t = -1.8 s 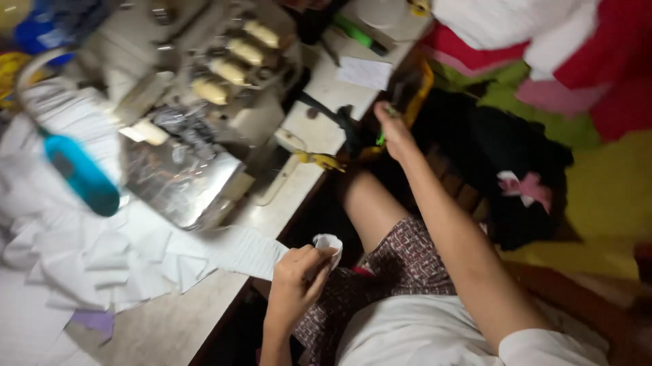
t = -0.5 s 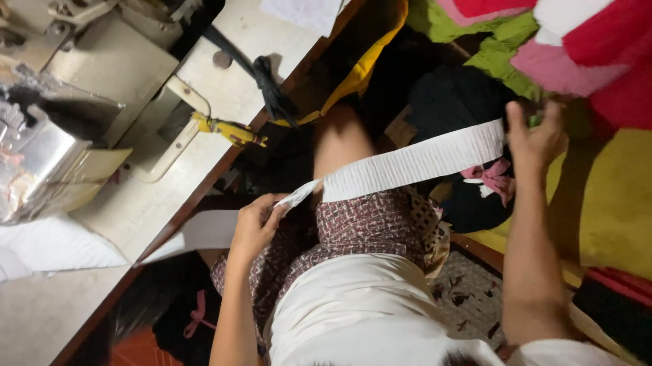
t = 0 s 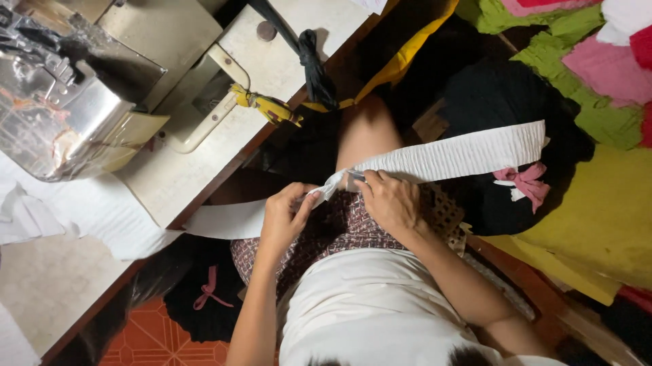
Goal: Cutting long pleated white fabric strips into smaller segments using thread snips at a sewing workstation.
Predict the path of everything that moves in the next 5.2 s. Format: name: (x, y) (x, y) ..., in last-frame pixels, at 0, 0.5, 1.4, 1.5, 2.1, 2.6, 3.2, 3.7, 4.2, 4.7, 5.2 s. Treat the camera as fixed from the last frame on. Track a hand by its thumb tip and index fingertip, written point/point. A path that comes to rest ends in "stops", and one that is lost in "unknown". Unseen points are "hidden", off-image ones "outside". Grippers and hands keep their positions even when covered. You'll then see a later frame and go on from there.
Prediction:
green thread snips: (359, 177) (475, 196) (606, 138) (607, 146) (387, 180) outside (572, 130) (521, 161) (548, 194) (503, 150) (557, 182)
white pleated fabric strip: (242, 220) (375, 215) (451, 158) (451, 158) (452, 155) (477, 151) hidden hidden hidden hidden hidden
white pleated fabric strip: hidden hidden (241, 201) (239, 211) (232, 207) (497, 190) (456, 154) (464, 152) (444, 219) (409, 179) (441, 192)
left hand: (316, 193)/(316, 198) (353, 231)/(353, 212) (327, 177)/(326, 179) (325, 177)/(325, 180) (341, 189)/(336, 192) (315, 228)/(315, 228) (338, 175)/(328, 187) (458, 168)/(460, 143) (373, 239)/(357, 232) (349, 201)/(346, 199) (346, 207)/(341, 204)
right hand: (359, 185)/(367, 176) (450, 189)/(448, 195) (588, 138)/(608, 123) (585, 141)/(607, 126) (372, 193)/(379, 173) (631, 161)/(641, 161) (548, 123)/(583, 107) (503, 170)/(508, 159) (535, 204)/(530, 187) (481, 157)/(483, 150) (530, 184)/(538, 171)

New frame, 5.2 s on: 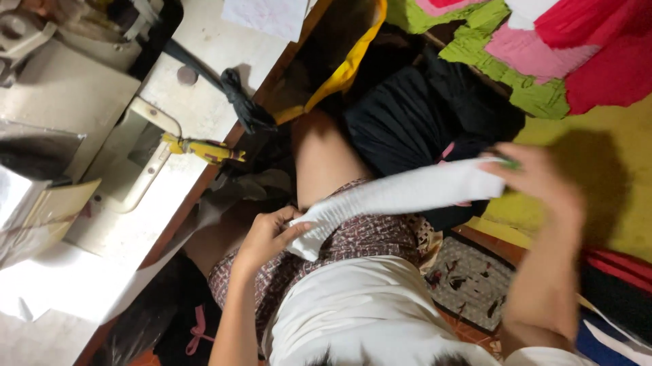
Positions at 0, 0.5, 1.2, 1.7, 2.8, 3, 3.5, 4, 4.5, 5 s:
green thread snips: (506, 162) (427, 152) (301, 212) (293, 200) (485, 130) (422, 155) (299, 212) (566, 168) (532, 137) (439, 148)
white pleated fabric strip: (402, 193) (379, 184) (375, 179) (382, 180) hidden hidden hidden hidden hidden hidden
white pleated fabric strip: hidden (272, 223) (250, 204) (264, 220) (378, 180) (370, 182) (384, 174) (385, 177) hidden hidden
white pleated fabric strip: hidden hidden hidden hidden (250, 240) (257, 239) (266, 241) (389, 229) (393, 181) (374, 181)
white pleated fabric strip: hidden hidden hidden hidden hidden hidden hidden hidden (218, 262) (242, 236)
left hand: (313, 227)/(309, 225) (272, 213)/(267, 212) (240, 219)/(238, 206) (249, 230)/(248, 214) (246, 228)/(252, 235) (247, 224)/(251, 235) (260, 231)/(264, 235) (253, 270)/(231, 268) (222, 241)/(224, 245) (242, 217)/(245, 218)
right hand: (483, 168)/(489, 154) (401, 155)/(412, 135) (298, 220)/(314, 210) (283, 222)/(290, 191) (462, 128)/(484, 132) (406, 150)/(415, 142) (283, 224)/(294, 212) (525, 169)/(537, 173) (506, 137)/(513, 144) (414, 147)/(434, 136)

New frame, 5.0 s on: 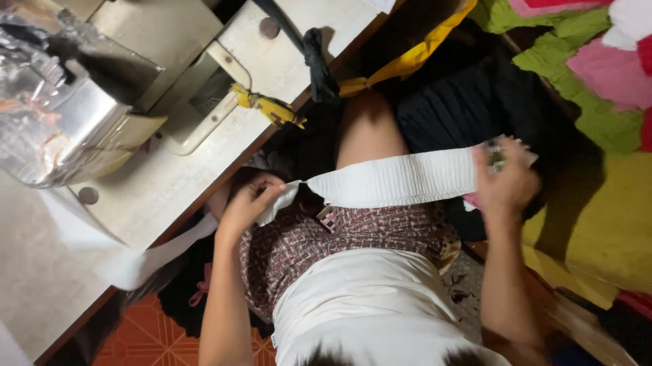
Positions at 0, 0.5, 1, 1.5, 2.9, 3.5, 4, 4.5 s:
green thread snips: (495, 158) (329, 182) (605, 206) (547, 155) hidden (384, 193) (351, 200) hidden
white pleated fabric strip: (413, 178) (428, 172) (426, 175) hidden hidden hidden hidden hidden
white pleated fabric strip: (277, 203) (285, 210) (417, 221) (417, 177) (427, 173) hidden hidden hidden
white pleated fabric strip: hidden hidden hidden (285, 199) hidden (424, 173) (429, 174) (429, 176)
white pleated fabric strip: hidden hidden hidden hidden (275, 222) (285, 209) (305, 221) (490, 209)
left hand: (283, 185)/(283, 187) (293, 193)/(291, 193) (287, 240)/(282, 239) (284, 188)/(284, 190) (278, 209)/(276, 210) (288, 192)/(290, 196) (308, 200)/(312, 210) (269, 201)/(264, 209)
right hand: (469, 151)/(493, 145) (324, 192)/(338, 185) (555, 192)/(564, 210) (528, 149)/(542, 151) unknown

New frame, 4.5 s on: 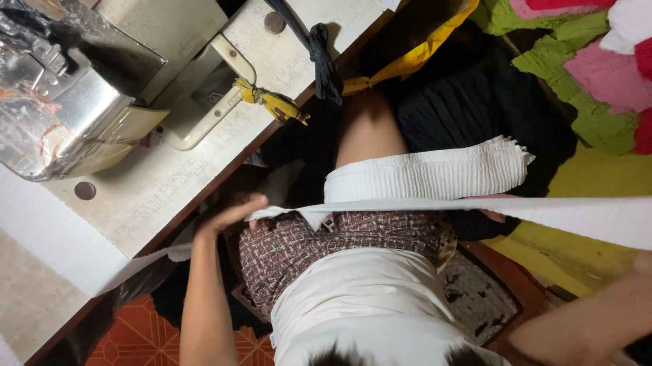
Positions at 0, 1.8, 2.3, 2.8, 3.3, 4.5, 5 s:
green thread snips: hidden hidden (528, 166) (315, 190) (510, 198) (317, 187) (467, 198)
white pleated fabric strip: (489, 206) (426, 171) hidden hidden hidden hidden hidden
white pleated fabric strip: hidden hidden (409, 177) (421, 175) (422, 171) hidden hidden
white pleated fabric strip: hidden (267, 200) (275, 209) (282, 214) (380, 213) (421, 174) (424, 169)
white pleated fabric strip: hidden hidden hidden hidden hidden (290, 214) (358, 214)
left hand: (267, 198)/(262, 206) (274, 205)/(270, 193) (280, 196)/(282, 201) (287, 199)/(286, 203) (316, 226)/(300, 226) (293, 195)/(293, 200) (317, 234)/(298, 234)

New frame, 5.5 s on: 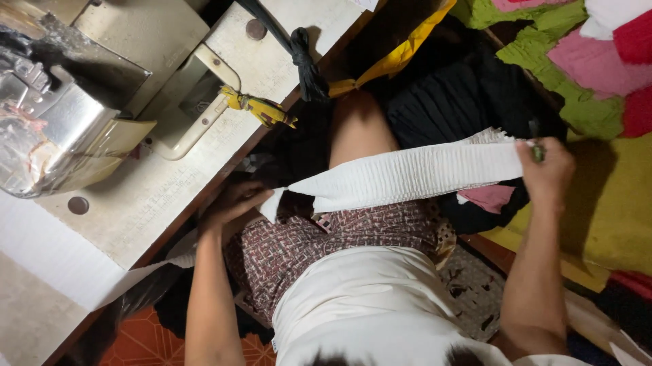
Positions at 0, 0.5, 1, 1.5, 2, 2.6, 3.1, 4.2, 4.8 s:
green thread snips: (537, 145) (328, 192) (342, 207) (446, 176) (527, 151) (552, 145) (465, 155) (581, 198) (531, 154)
white pleated fabric strip: (407, 175) (415, 169) (422, 169) (422, 169) hidden hidden hidden hidden hidden
white pleated fabric strip: (271, 205) (286, 213) (318, 226) (441, 214) (404, 174) (411, 177) (402, 173) (415, 171) hidden
white pleated fabric strip: hidden hidden hidden hidden (252, 212) (243, 226) (261, 220) (409, 229) (410, 173)
left hand: (271, 193)/(274, 193) (286, 200)/(286, 200) (320, 210)/(322, 204) (242, 244)/(234, 245) (237, 201)/(246, 196) (227, 207)/(227, 204) (265, 201)/(265, 203) (273, 258)/(268, 255) (278, 197)/(282, 200)
right hand: (524, 146)/(535, 145) (327, 199)/(330, 185) (321, 230)/(321, 194) (598, 175)/(596, 182) (511, 143)/(522, 154) (526, 140)/(537, 148) (445, 146)/(467, 139) (532, 199)/(543, 201) (508, 145)/(533, 145)

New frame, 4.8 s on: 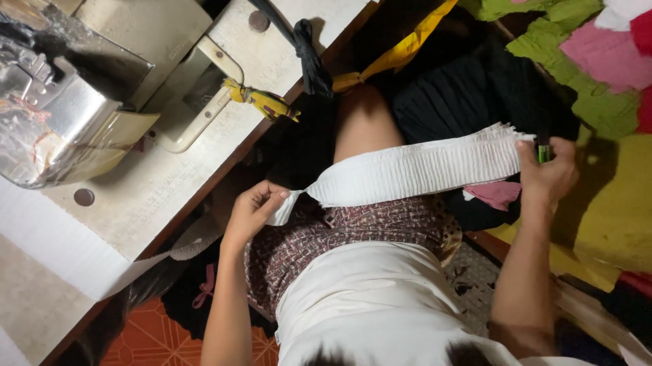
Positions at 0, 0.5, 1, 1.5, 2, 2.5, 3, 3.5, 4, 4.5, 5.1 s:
green thread snips: (543, 150) (316, 195) (380, 200) (617, 155) (570, 143) (556, 143) (582, 145) (402, 180) (337, 189) (350, 187) (509, 164)
white pleated fabric strip: (283, 207) (282, 213) (334, 220) (452, 182) (429, 188) (418, 171) (431, 168) (420, 168) stops
white pleated fabric strip: hidden hidden hidden hidden (261, 213) (275, 197) (279, 199) (285, 207) (294, 211) (296, 215) (375, 201)
left hand: (284, 194)/(288, 196) (286, 196)/(288, 197) (325, 221)/(325, 216) (266, 201)/(269, 199) (273, 206)/(281, 209) (273, 180)/(278, 189) (275, 181)/(280, 192) (292, 188)/(294, 189) (302, 195)/(302, 198) (301, 195)/(305, 188) (304, 241)/(295, 242)
right hand: (519, 141)/(545, 141) (310, 203)/(324, 190) (357, 219)/(361, 205) (584, 149)/(588, 153) (543, 142)/(552, 147) (539, 137)/(543, 144) (563, 134)/(567, 140) (393, 170)/(402, 169) (329, 193)/(333, 183) (334, 197)/(338, 173) (478, 151)/(473, 157)

